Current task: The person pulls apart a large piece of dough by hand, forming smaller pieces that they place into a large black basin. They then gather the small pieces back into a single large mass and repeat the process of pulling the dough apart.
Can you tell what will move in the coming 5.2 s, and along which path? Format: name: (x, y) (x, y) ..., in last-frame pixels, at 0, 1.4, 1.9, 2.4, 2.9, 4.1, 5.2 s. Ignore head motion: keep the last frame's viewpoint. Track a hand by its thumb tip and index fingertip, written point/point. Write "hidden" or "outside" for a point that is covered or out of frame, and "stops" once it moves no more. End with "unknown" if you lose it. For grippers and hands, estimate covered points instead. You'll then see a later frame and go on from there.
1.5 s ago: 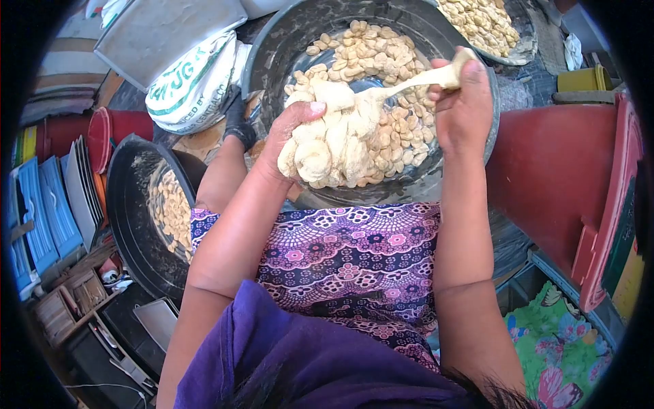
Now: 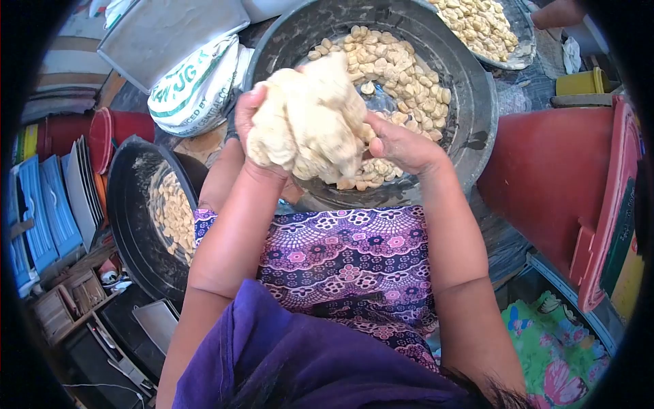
large lump of pale dough: (309, 121) (326, 102) (335, 118) (350, 127) (353, 138) (348, 153) (324, 119)
left hand: (254, 89)/(311, 68) (267, 86)/(323, 66) (312, 104)/(345, 86) (325, 119)/(359, 97) (324, 129)/(365, 104) (320, 134)/(361, 117) (300, 93)/(333, 87)
right hand: (357, 151)/(342, 105) (462, 75)/(466, 62) (373, 117)/(368, 91) (393, 99)/(393, 89) (450, 78)/(447, 66) (413, 98)/(407, 90) (385, 127)/(404, 102)

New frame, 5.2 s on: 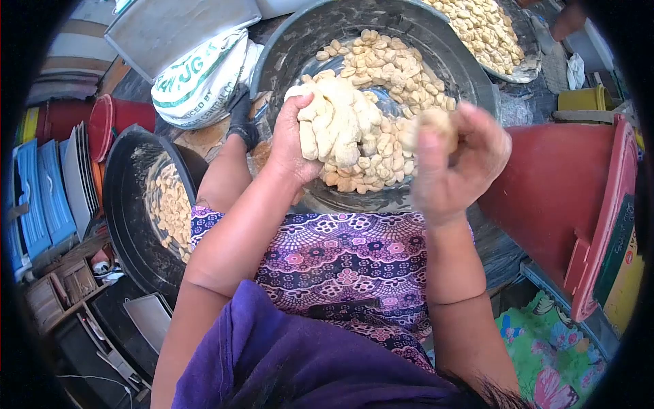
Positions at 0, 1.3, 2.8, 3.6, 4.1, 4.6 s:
large lump of pale dough: (333, 121) (357, 157) (368, 160) (345, 118) (326, 100) (301, 87)
left hand: (311, 93)/(343, 89) (339, 101)/(376, 112) (357, 111)/(384, 129) (316, 83)/(357, 84) (319, 97)/(335, 86) (288, 84)/(307, 69)
right hand: (400, 133)/(421, 110) (367, 130)/(360, 117) (376, 114)/(378, 109) (365, 152)/(380, 90) (353, 130)/(364, 100) (369, 145)/(397, 125)

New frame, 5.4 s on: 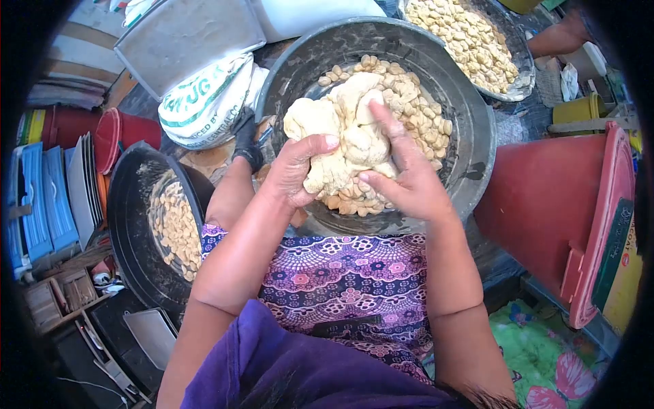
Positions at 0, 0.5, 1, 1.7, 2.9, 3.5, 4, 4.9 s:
large lump of pale dough: (339, 133) (312, 117) (353, 161) (357, 169) (347, 150) (350, 159) (349, 159) (330, 141)
left hand: (336, 135)/(351, 112) (289, 125)/(318, 87) (336, 162)/(364, 134) (350, 171)/(370, 146) (308, 134)/(343, 113) (344, 162)/(360, 127) (351, 148)/(360, 129) (322, 111)/(342, 113)
right hand: (364, 175)/(370, 111) (463, 114)/(453, 106) (408, 137)/(401, 121) (394, 158)/(391, 128) (385, 156)/(383, 121) (427, 122)/(409, 107) (395, 150)/(397, 128) (479, 113)/(472, 109)

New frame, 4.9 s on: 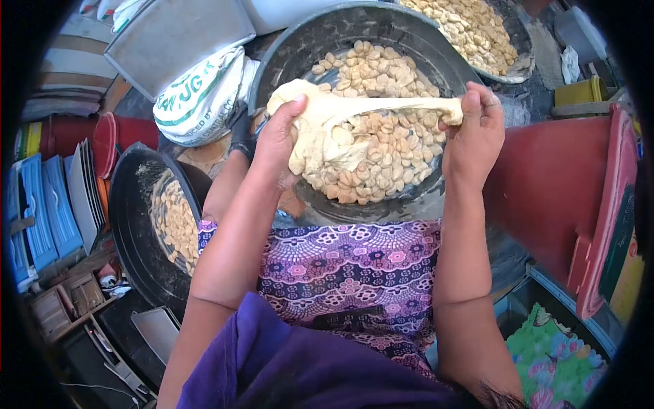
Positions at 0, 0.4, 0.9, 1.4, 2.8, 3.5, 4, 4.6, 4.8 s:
large lump of pale dough: (317, 128) (295, 118) (261, 114) (280, 114) (306, 126) (301, 133) (297, 133) (316, 143) (323, 144)
left hand: (307, 98)/(330, 99) (261, 90)/(296, 84) (217, 102)/(250, 82) (245, 105)/(281, 83) (320, 130)/(323, 95) (305, 123)/(321, 100) (270, 106)/(313, 87) (298, 128)/(338, 111) (309, 112)/(354, 105)
right hand: (474, 91)/(467, 88) (472, 94)/(466, 87) (482, 100)/(471, 97) (429, 92)/(425, 76) (380, 114)/(378, 104) (390, 107)/(385, 96) (431, 89)/(409, 90) (437, 90)/(435, 69) (385, 122)/(386, 83)

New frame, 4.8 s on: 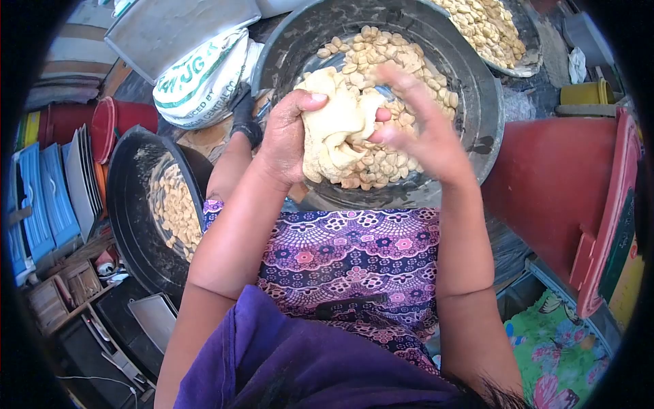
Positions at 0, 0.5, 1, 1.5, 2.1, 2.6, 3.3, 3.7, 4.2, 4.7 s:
large lump of pale dough: (337, 123) (335, 108) (312, 97) (315, 96) (305, 86) (318, 86) (309, 78) (334, 88) (304, 77) (358, 103)
left hand: (324, 89)/(369, 86) (316, 82)/(349, 78) (322, 89)/(327, 80) (322, 83)/(325, 80) (329, 96)/(330, 81) (326, 88)/(339, 75) (342, 103)/(338, 78) (350, 121)/(349, 82) (284, 64)/(312, 55) (353, 100)/(366, 106)
right hand: (401, 104)/(403, 65) (376, 137)/(372, 90) (372, 143)/(384, 130) (430, 98)/(417, 82) (461, 79)/(455, 71) (413, 91)/(414, 75) (414, 87)/(413, 71) (392, 105)/(387, 101) (471, 76)/(457, 69) (371, 113)/(376, 89)

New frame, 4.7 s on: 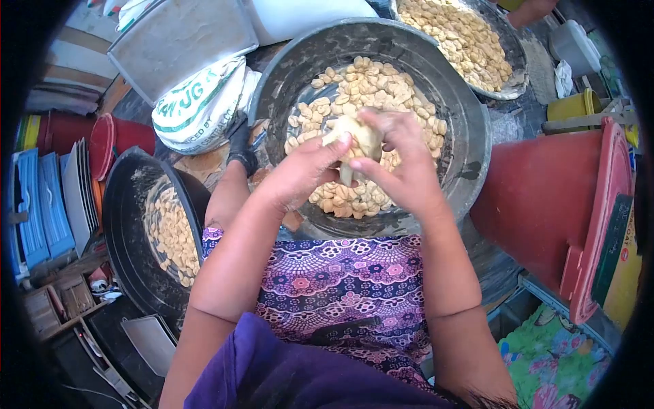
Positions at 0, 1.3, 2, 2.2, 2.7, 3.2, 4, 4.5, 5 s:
large lump of pale dough: (352, 141) (350, 138) (327, 125) (341, 131) (323, 127) (355, 141) (356, 146) (348, 149) (352, 134)
left hand: (347, 138)/(359, 142) (340, 121)/(349, 115) (311, 110)/(304, 101) (321, 114)/(313, 103) (306, 115)/(282, 95) (344, 147)/(344, 115) (355, 141)/(344, 128) (345, 131)/(342, 128) (354, 143)/(343, 119)
right hand: (363, 151)/(368, 128) (349, 157)/(357, 120) (377, 137)/(391, 129) (373, 133)/(381, 111) (377, 135)/(387, 119) (386, 119)/(402, 101) (374, 127)/(371, 113) (469, 107)/(462, 100) (370, 149)/(371, 126)

